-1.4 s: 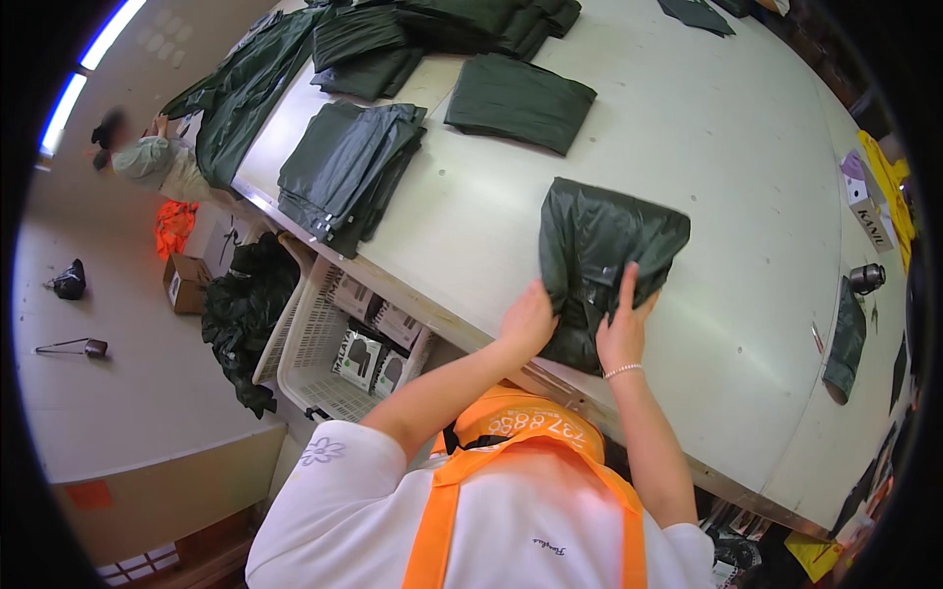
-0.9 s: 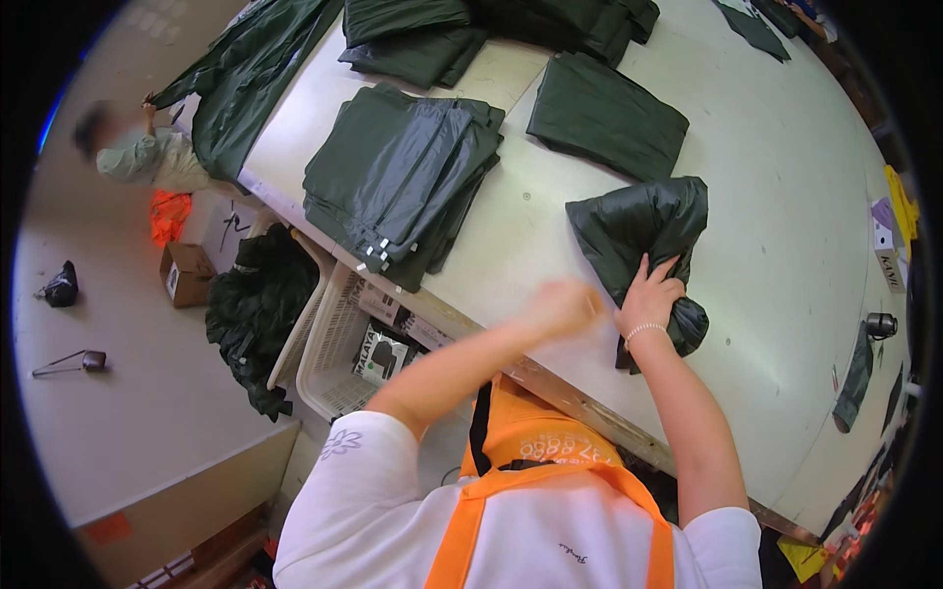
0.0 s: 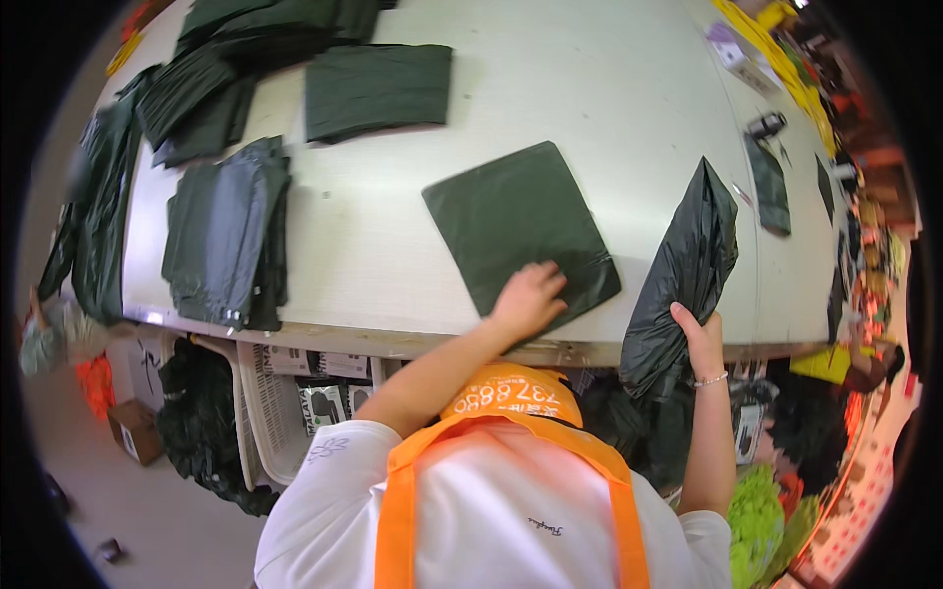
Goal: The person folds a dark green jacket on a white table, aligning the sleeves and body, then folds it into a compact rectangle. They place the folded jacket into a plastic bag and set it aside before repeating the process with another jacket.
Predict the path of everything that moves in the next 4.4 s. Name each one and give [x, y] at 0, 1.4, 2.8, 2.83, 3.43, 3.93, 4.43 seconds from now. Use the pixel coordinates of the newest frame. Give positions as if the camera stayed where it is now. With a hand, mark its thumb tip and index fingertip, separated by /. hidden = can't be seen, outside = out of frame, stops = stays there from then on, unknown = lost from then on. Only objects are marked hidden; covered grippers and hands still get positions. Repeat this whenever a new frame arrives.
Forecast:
folded dark green jacket: [682, 280] [598, 273] [608, 301] [607, 299] [555, 258] [556, 258] [586, 227]
green plastic bag with printed front: [519, 236] [603, 188] [673, 223] [674, 221] [598, 185] [597, 183] [607, 170]
left hand: [560, 307]/[561, 279] [537, 263]/[532, 265] [564, 259]/[587, 209] [561, 264]/[591, 221] [546, 265]/[551, 260] [548, 261]/[557, 257] [559, 260]/[564, 244]
right hand: [677, 305]/[684, 287] [602, 313]/[609, 275] [649, 264]/[660, 244] [650, 260]/[661, 242] [597, 240]/[605, 226] [581, 232]/[587, 220] [583, 303]/[582, 287]

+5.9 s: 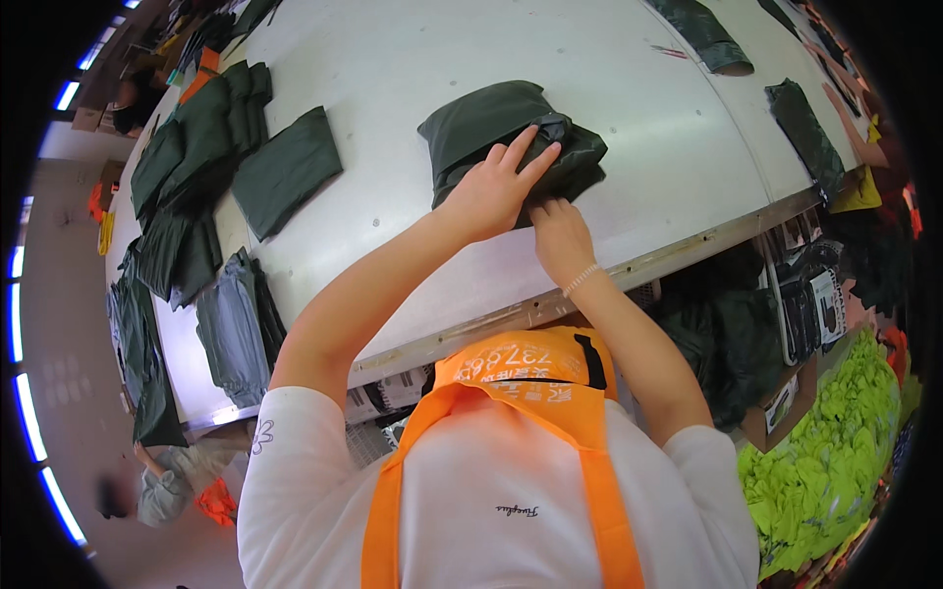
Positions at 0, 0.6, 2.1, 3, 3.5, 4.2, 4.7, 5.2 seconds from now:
folded dark green jacket: [553, 165] [508, 209] [572, 181] [496, 223] hidden hidden hidden hidden
green plastic bag with printed front: [483, 130] [480, 153] [502, 165] [438, 248] [437, 253] [430, 251] [429, 253] [442, 252]
left hand: [515, 194]/[554, 152] [526, 232]/[546, 220] [551, 248]/[555, 228] [503, 265]/[500, 234] [503, 233]/[489, 194] [481, 229]/[473, 197] [466, 228]/[453, 188] [459, 203]/[437, 173]
right hand: [534, 222]/[535, 212] [585, 218]/[585, 212] [570, 255]/[576, 250] [533, 283]/[536, 281] [526, 205]/[529, 205] [473, 194]/[480, 194] [458, 200]/[464, 189] [466, 173]/[461, 169]

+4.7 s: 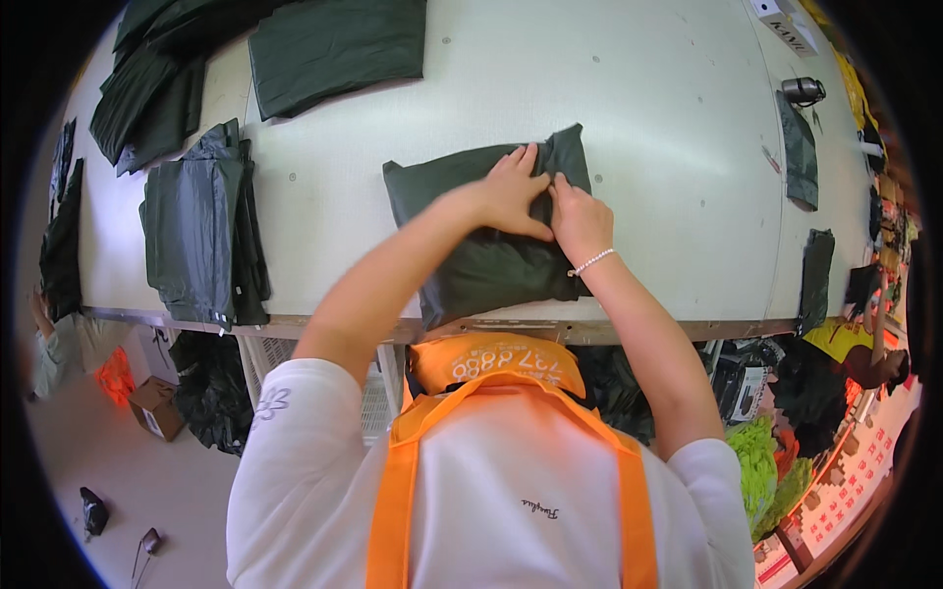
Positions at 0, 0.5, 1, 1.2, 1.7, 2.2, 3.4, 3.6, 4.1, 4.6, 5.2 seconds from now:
green plastic bag with printed front: [486, 228] [498, 233] [507, 233] [505, 231] [503, 224] [501, 217] [562, 244] [542, 247] [439, 397] [352, 410] hidden
left hand: [542, 226]/[541, 169] [542, 190]/[533, 143] [540, 143]/[535, 138] [537, 140]/[530, 140] [532, 130]/[526, 135] [533, 126]/[523, 131] [560, 257]/[532, 207] [499, 277]/[446, 244] [419, 456]/[390, 454] [377, 458]/[378, 458] [461, 374]/[452, 356]
right hand: [550, 192]/[557, 181] [563, 162]/[556, 151] [554, 140]/[549, 139] [556, 145]/[549, 146] [570, 166]/[565, 164] [593, 261]/[588, 256] [632, 281]/[612, 277] [617, 271]/[615, 270] [480, 415]/[468, 362] [411, 424]/[410, 399] [569, 387]/[567, 386]

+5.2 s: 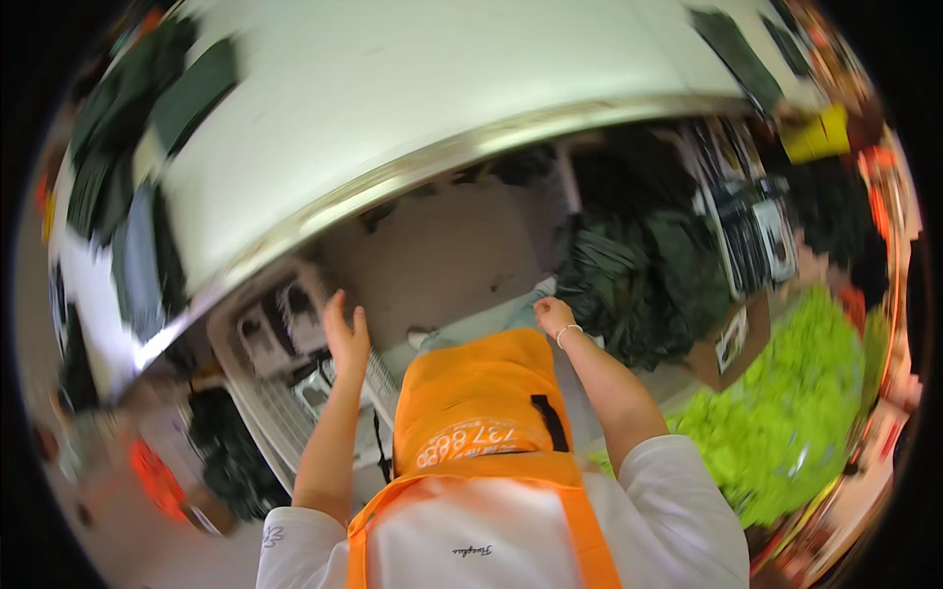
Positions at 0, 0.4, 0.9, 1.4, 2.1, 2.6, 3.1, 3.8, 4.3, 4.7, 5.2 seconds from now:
dark green hooded jacket: [611, 280] [611, 280] [598, 265] [667, 228] [777, 291] [621, 227] hidden [610, 26] [430, 225] [418, 321] hidden
left hand: [360, 310]/[343, 294] [541, 130]/[533, 89] [553, 136]/[545, 99] [561, 156]/[554, 112] [795, 241]/[765, 245] [396, 33]/[406, 12] [682, 161]/outside [584, 44]/[585, 36] [583, 42]/[587, 24] [387, 53]/outside unknown
right hand: [532, 306]/[534, 308] [621, 257]/[622, 258] [637, 233]/[634, 240] [684, 254]/[685, 267] [790, 301]/[800, 282] [685, 199]/[700, 158] unknown

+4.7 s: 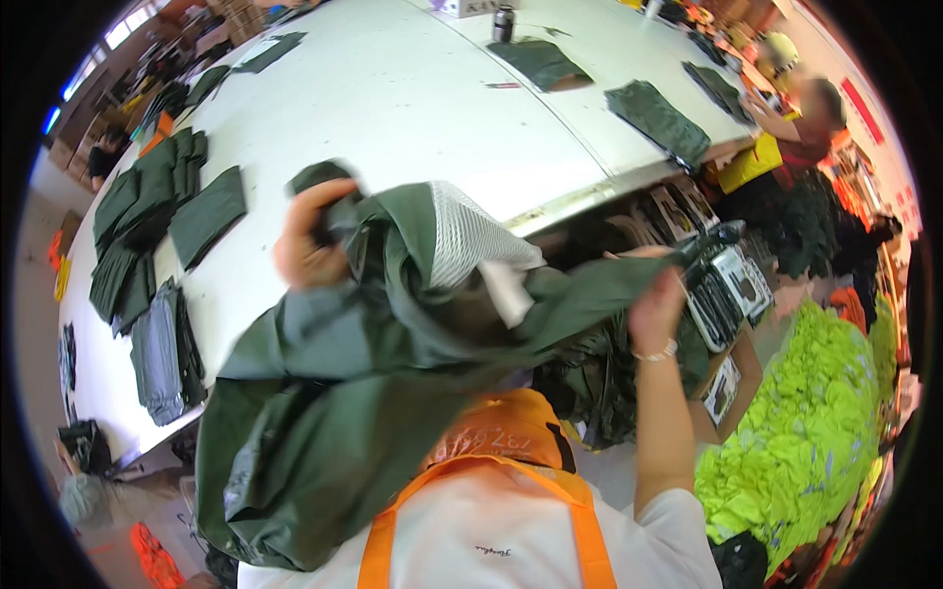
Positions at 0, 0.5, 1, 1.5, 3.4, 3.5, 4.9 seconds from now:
dark green hooded jacket: [390, 353] [217, 307] [393, 169] [401, 205] [383, 191] stops
left hand: [370, 220]/[348, 188] [82, 417]/[57, 414] [264, 157]/[271, 127] [307, 206]/[305, 189] [403, 204]/[409, 205] [405, 206]/[411, 206] [323, 200]/[322, 189]
right hand: [644, 270]/[640, 257] [756, 72]/[756, 62] [467, 65]/[483, 67] [460, 121]/[474, 123] [434, 167]/[438, 147] [425, 171]/[419, 154] [444, 205]/[432, 190]

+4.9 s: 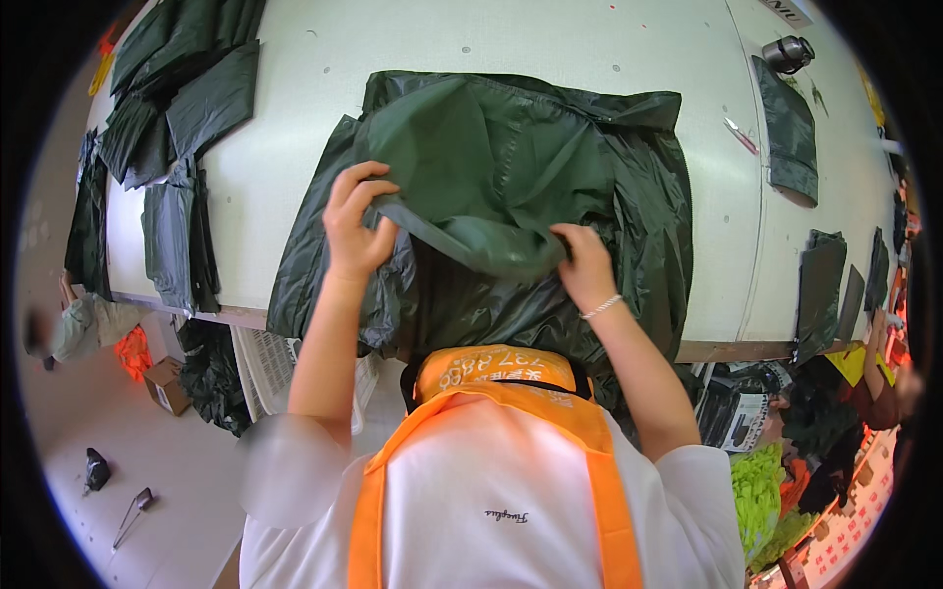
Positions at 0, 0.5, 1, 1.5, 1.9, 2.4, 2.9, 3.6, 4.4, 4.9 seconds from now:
dark green hooded jacket: [494, 221] [506, 221] [512, 219] [517, 213] [552, 206] [575, 188] [563, 190] [508, 192] [503, 214] [489, 216]
pink thread snips: [740, 135] [740, 135] [740, 135] [740, 135] [740, 135] [730, 130] [679, 136] [687, 136] [751, 174] [751, 174]
left hand: [387, 208]/[390, 189] [494, 250]/[485, 230] [517, 261]/[520, 243] [503, 291]/[507, 276] [653, 151]/[640, 125] [649, 134]/[642, 134] [647, 134]/[640, 133] [650, 137]/[643, 115] [392, 189]/[391, 186] [520, 204]/[532, 184]
right hand: [557, 256]/[555, 230] [644, 206]/[651, 212] [665, 176]/[673, 184] [677, 170]/[682, 186] [669, 165]/[666, 158] [731, 141]/[735, 141] [659, 143]/[672, 143] [688, 143]/[691, 143] [628, 211]/[627, 212] [525, 228]/[522, 210]

